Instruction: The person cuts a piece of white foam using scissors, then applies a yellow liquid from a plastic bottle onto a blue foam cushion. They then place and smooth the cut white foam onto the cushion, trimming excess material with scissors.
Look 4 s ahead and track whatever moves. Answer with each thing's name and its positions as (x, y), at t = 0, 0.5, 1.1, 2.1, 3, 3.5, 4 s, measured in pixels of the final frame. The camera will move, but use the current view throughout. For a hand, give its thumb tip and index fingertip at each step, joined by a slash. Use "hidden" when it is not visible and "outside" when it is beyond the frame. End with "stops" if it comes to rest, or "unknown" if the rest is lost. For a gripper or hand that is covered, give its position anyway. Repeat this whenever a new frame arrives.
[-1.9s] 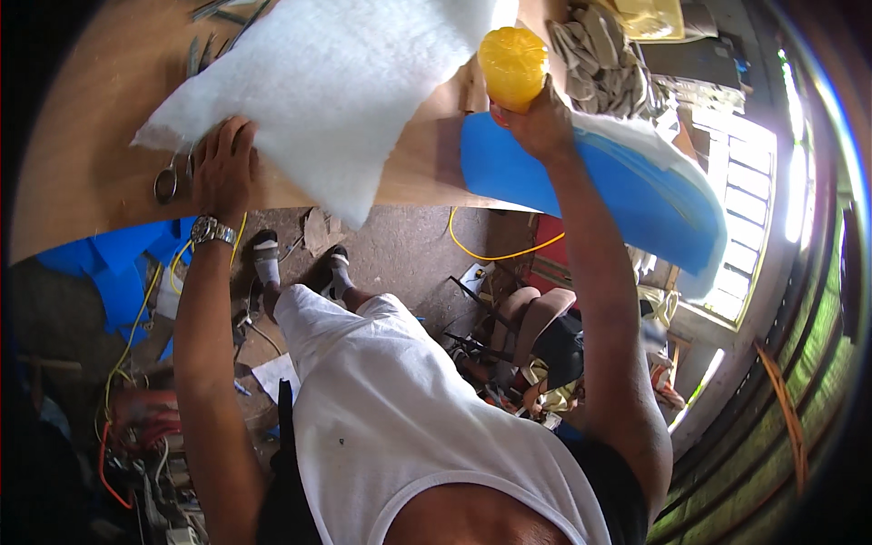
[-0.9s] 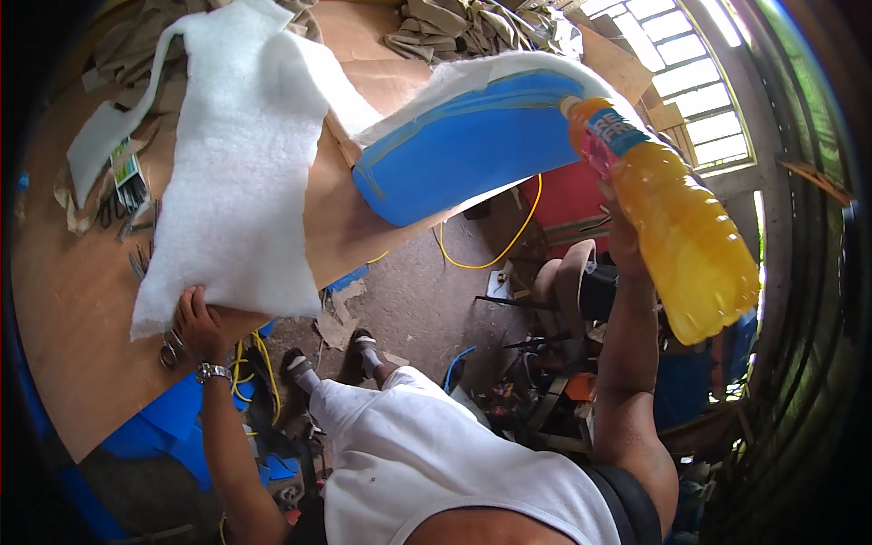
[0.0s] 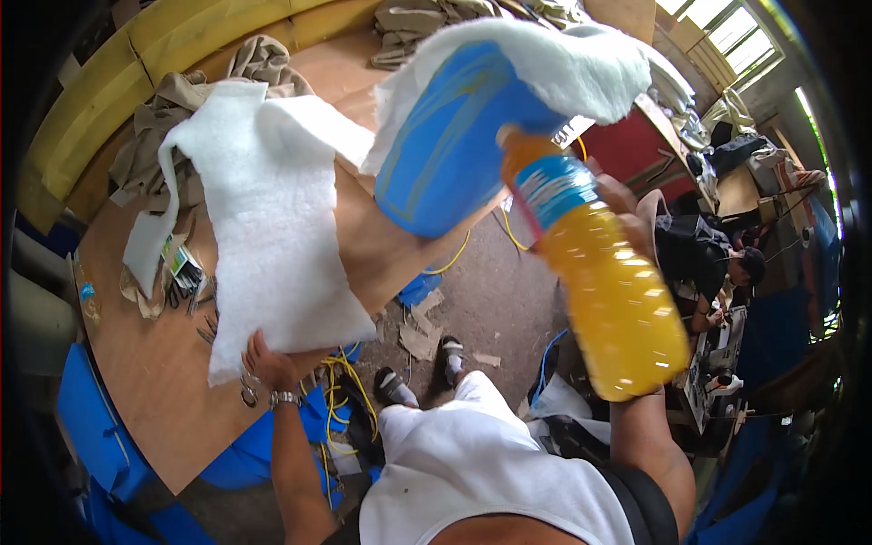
plastic bottle of yellow glue: (597, 266) (538, 265) (602, 250) (557, 252) (621, 178) (589, 188) (562, 203)
blue foam cushion with white padding: (470, 123) (470, 123) (470, 123) (474, 108) (455, 110) (465, 97) (464, 106)
left hand: (273, 350)/(260, 330) (316, 330)/(292, 317) (318, 271)/(287, 245) (552, 8)/(514, 13) outside/(482, 7) outside/(427, 1) outside/(418, 1)
right hand: (579, 246)/(605, 225) (523, 247)/(544, 231) (568, 254)/(605, 220) (526, 236)/(546, 228) (584, 156)/(595, 146) (562, 174)/(582, 166) (542, 197)/(560, 185)

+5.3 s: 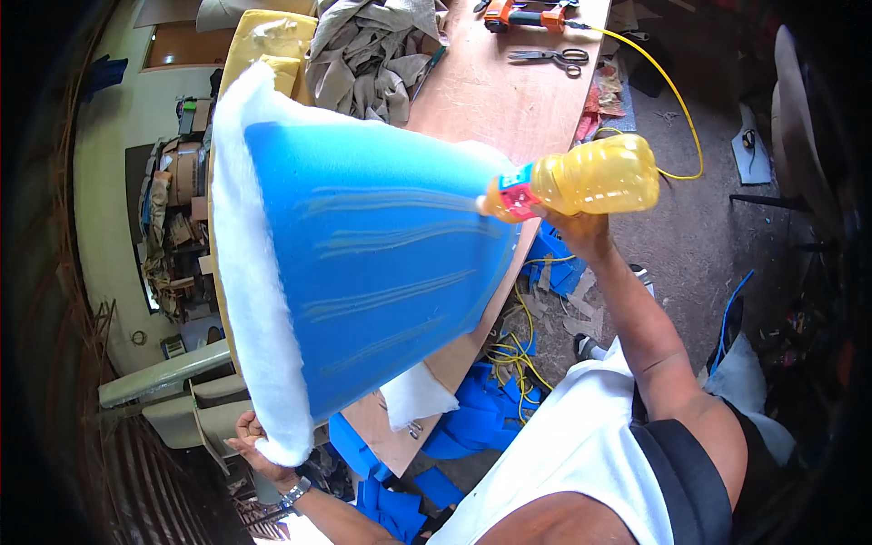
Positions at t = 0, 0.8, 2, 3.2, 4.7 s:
plastic bottle of yellow glue: (572, 181) (525, 87) (570, 247) (385, 425) (370, 447)
blue foam cushion with white padding: (365, 252) (357, 253) (387, 289) stops
white foam sheet with narrow strips: (416, 395) (416, 395) (416, 395) (416, 395) (415, 349)
left hand: (226, 439)/(251, 412) (223, 439)/(250, 416) (273, 484)/(272, 456) (457, 434)/(453, 427) (400, 439)/(395, 449)
right hand: (531, 206)/(542, 165) (498, 102)/(489, 68) (556, 258)/(563, 245) (495, 348)/(478, 282) (508, 404)/(517, 398)

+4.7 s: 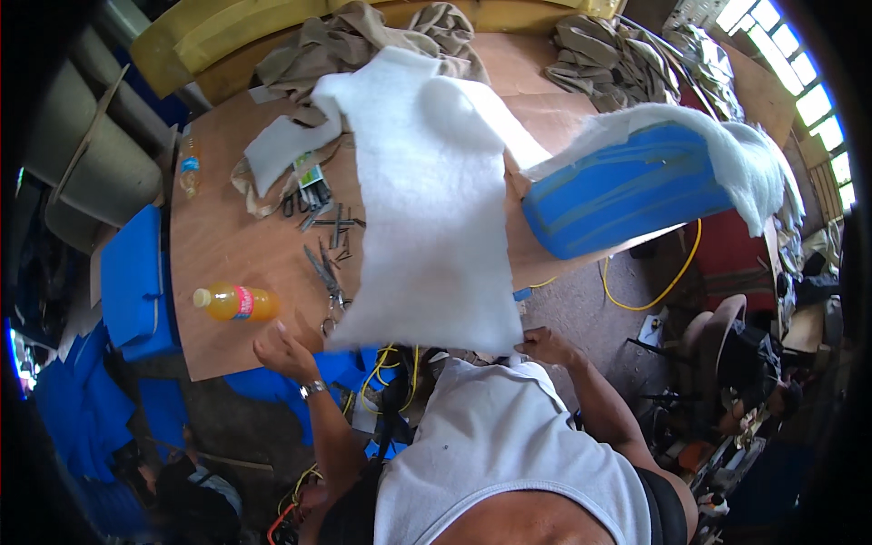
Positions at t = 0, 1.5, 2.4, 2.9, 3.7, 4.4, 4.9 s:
white foam sheet with narrow strips: (429, 225) (503, 279) (501, 298) (579, 336) (606, 367) (691, 410) (705, 375)
small L-shaped white foam scrap: hidden hidden hidden hidden (307, 246) (363, 167) (363, 167)
left hand: (282, 322)/(254, 333) (539, 343)/(540, 318) (531, 368)/(510, 350) (591, 420)/(569, 427) (470, 151)/(452, 88) (633, 380)/(638, 354) (699, 372)/(714, 358)
right hand: (518, 350)/(522, 351) (553, 293)/(546, 278) (555, 320)/(549, 283) (573, 403)/(555, 375) (637, 358)/(624, 352) (747, 442)/(729, 434) (727, 414)/(725, 364)

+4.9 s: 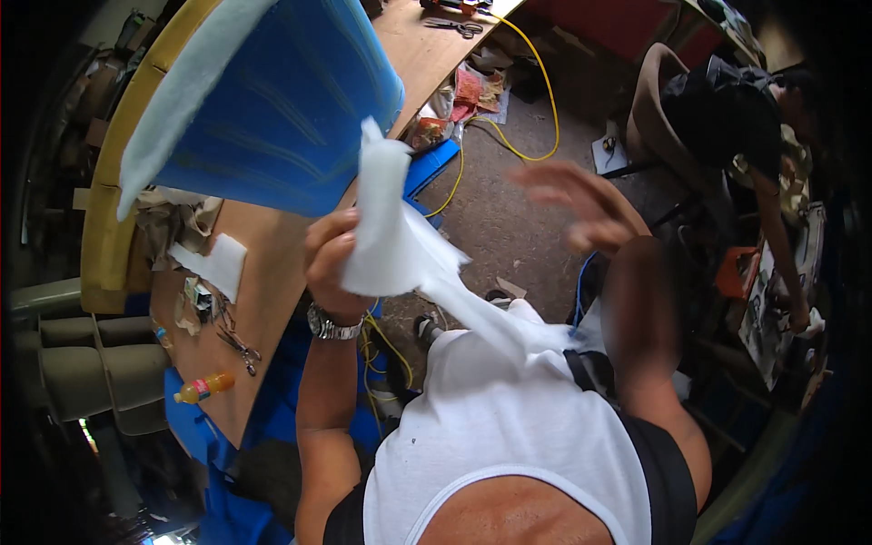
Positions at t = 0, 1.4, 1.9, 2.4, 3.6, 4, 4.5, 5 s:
white foam sheet with narrow strips: (409, 245) (325, 375) (333, 359) (423, 320) (595, 219) (610, 259) (603, 306) (418, 278)
narrow white foam scrap: hidden (308, 455) (312, 396) (363, 491) (209, 269) stops
left hand: (389, 252)/(349, 232) (277, 402)/(275, 399) (324, 458)/(312, 457) (322, 453)/(326, 456) (467, 206)/(481, 222) (502, 200)/(512, 205) (484, 218)/(477, 219) (406, 268)/(389, 257)
right hand: (583, 262)/(527, 172) (396, 250)/(378, 221) (375, 446)/(376, 412) (466, 301)/(474, 278) (559, 185)/(577, 160) (524, 269)/(549, 248) (457, 243)/(473, 226) (472, 242)/(480, 211)

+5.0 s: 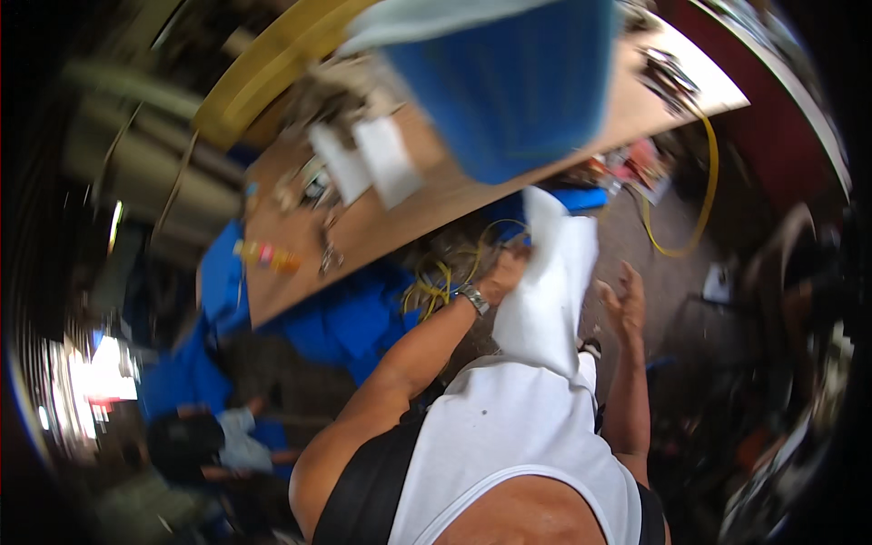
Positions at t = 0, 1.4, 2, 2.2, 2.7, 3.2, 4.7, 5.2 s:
white foam sheet with narrow strips: (548, 286) (351, 134) stops
large smudged white foam sheet: (552, 466) (552, 466) (552, 466) (552, 466) (553, 454) (545, 481) (664, 309) (508, 205)
left hand: (530, 272)/(520, 254) (439, 295)/(445, 293) (460, 365)/(475, 365) (463, 362)/(473, 361) (451, 362)/(461, 355) (464, 383)/(476, 374) outside (191, 101)/(187, 85)
right hand: (599, 285)/(619, 264) (469, 421)/(468, 425) (500, 404)/(497, 405) (519, 419)/(522, 422) (551, 450)/(555, 456) (516, 501)/(516, 495) (550, 389)/(577, 374) (647, 293)/(665, 278)

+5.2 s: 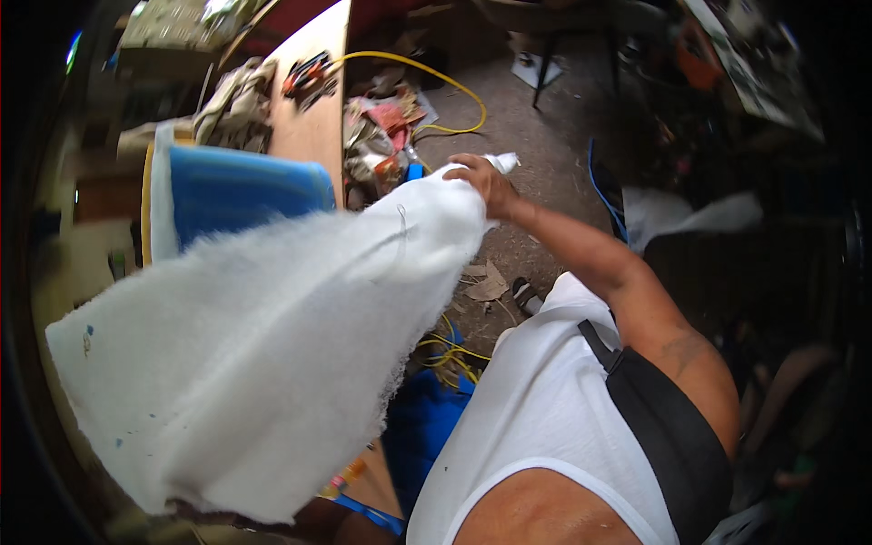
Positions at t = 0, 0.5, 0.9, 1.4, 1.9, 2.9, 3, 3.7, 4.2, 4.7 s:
large smudged white foam sheet: (266, 354) (399, 305) (381, 309) (323, 300) (278, 287) (291, 331) (293, 343) (470, 153) (355, 271) (398, 170)
left hand: (177, 466)/(169, 462) (306, 378)/(235, 366) (255, 368)/(239, 351) (236, 432)/(233, 427) (260, 432)/(271, 435) (415, 368)/(415, 364) (395, 355)/(395, 350) (306, 137)/(320, 137) (301, 235)/(262, 206) (448, 254)/(416, 257)
right hand: (460, 190)/(448, 168) (318, 235)/(299, 239) (408, 262)/(370, 249) (355, 103)/(331, 85) (268, 47)/(264, 48) (268, 139)/(232, 182) (301, 184)/(270, 230) outside (298, 165)/(267, 171) outside

